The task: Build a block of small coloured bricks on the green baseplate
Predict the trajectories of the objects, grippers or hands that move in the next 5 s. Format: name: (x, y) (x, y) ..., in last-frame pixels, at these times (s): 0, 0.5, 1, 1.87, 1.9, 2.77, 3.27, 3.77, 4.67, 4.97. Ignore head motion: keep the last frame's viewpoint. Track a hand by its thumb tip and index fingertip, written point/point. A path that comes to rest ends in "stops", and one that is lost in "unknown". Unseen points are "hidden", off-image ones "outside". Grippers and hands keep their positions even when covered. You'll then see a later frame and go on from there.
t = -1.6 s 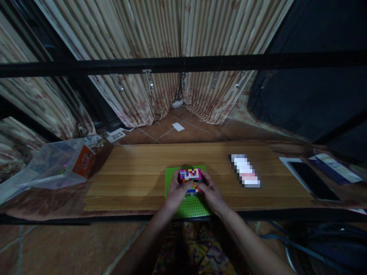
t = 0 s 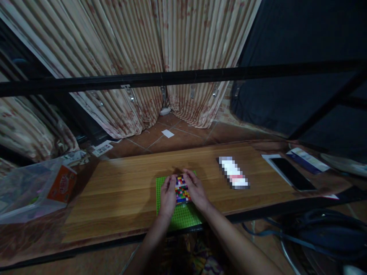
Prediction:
left hand: (176, 177)/(179, 177) (178, 178)/(179, 181) (170, 180)/(176, 178) (172, 181)/(176, 180) (172, 181)/(176, 180) (172, 175)/(178, 183) (173, 175)/(178, 182) (169, 188)/(168, 178) (177, 213)/(181, 191) (177, 212)/(182, 191)
right hand: (184, 175)/(182, 171) (183, 176)/(182, 181) (188, 177)/(181, 177) (188, 177)/(183, 179) (189, 177)/(183, 179) (187, 175)/(183, 179) (189, 173)/(183, 178) (197, 177)/(191, 174) (184, 213)/(180, 191) (184, 212)/(181, 191)

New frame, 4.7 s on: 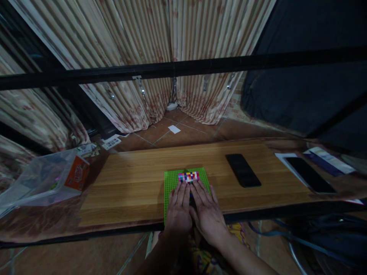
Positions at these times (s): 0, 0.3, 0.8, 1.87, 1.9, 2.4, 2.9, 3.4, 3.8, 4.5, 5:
multicoloured brick block: (189, 183) (189, 183) (190, 182) (188, 177) (188, 176) (187, 167) (187, 170) stops
green studded baseplate: (187, 194) (187, 194) (187, 194) (187, 188) (187, 187) (187, 178) stops
left hand: (185, 206)/(189, 186) (184, 206)/(190, 186) (191, 205)/(197, 185) (194, 199)/(194, 181) (193, 198)/(194, 180) (189, 186)/(191, 172) (191, 187)/(193, 172) (191, 187)/(193, 171) (191, 186)/(193, 172) (192, 183)/(196, 171) (195, 182)/(197, 170)
right hand: (192, 207)/(189, 185) (192, 206)/(189, 185) (202, 206)/(201, 188) (191, 198)/(182, 181) (191, 197)/(182, 180) (189, 186)/(181, 170) (190, 187)/(182, 172) (190, 187)/(182, 173) (190, 187)/(182, 173) (190, 184)/(182, 170) (208, 188)/(205, 175)

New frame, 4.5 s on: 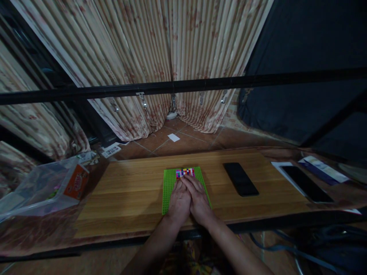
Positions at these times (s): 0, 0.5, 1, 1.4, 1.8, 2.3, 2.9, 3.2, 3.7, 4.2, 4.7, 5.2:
left hand: (191, 191)/(195, 180) (194, 191)/(195, 179) (192, 190)/(194, 178) (181, 165)/(184, 167) (183, 166)/(184, 172) (183, 167)/(184, 172) (183, 173)/(184, 171) (185, 173)/(185, 171) (184, 170)/(184, 171) stops
right hand: (189, 193)/(181, 179) (206, 197)/(203, 184) (211, 195)/(206, 189) (191, 164)/(186, 168) (190, 166)/(186, 170) (191, 167)/(186, 171) (190, 172)/(187, 171) (190, 172)/(187, 172) (189, 171)/(186, 170) (187, 167)/(185, 172) stops

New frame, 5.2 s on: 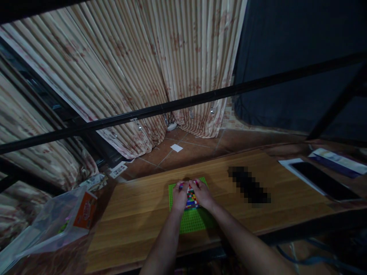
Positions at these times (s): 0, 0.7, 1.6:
left hand: (188, 183)/(188, 185) (182, 181)/(188, 185) (181, 186)/(185, 184)
right hand: (190, 181)/(189, 186) (190, 180)/(190, 188) (198, 182)/(190, 181)

